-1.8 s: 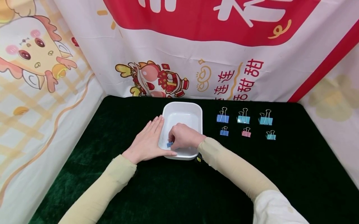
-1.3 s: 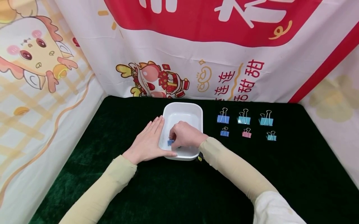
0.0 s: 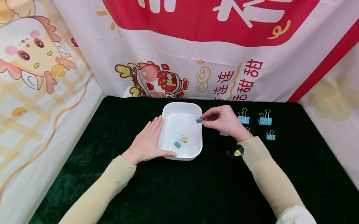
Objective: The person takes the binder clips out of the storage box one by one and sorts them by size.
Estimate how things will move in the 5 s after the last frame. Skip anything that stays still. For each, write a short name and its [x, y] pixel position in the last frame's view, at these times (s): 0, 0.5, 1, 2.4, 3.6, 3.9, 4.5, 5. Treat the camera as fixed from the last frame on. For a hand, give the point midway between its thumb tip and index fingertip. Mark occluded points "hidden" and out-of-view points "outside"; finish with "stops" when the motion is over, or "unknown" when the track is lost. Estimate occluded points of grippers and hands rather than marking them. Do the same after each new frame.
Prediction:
small blue binder clip: [199, 120] [223, 119] [228, 135] [225, 148] stops
right hand: [199, 122] [222, 120] [228, 136] [226, 145] [205, 130] [183, 137] [170, 143] [170, 147]

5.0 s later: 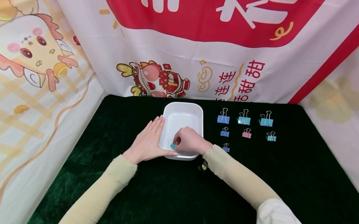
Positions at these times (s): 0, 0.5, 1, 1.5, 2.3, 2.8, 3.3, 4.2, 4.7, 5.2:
small teal binder clip: [174, 146] [173, 147] [173, 147] [187, 131] [245, 140] [248, 151] stops
right hand: [171, 147] [170, 148] [168, 149] [186, 133] [244, 142] [248, 152] [247, 135] [191, 128] [183, 135] [180, 141]

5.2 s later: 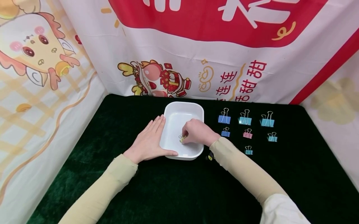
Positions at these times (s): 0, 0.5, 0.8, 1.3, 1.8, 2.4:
small yellow binder clip: [182, 139] [179, 141] [177, 135] [178, 133] [180, 131] [240, 120]
right hand: [180, 140] [178, 141] [179, 140] [173, 139] [177, 133] [235, 123]

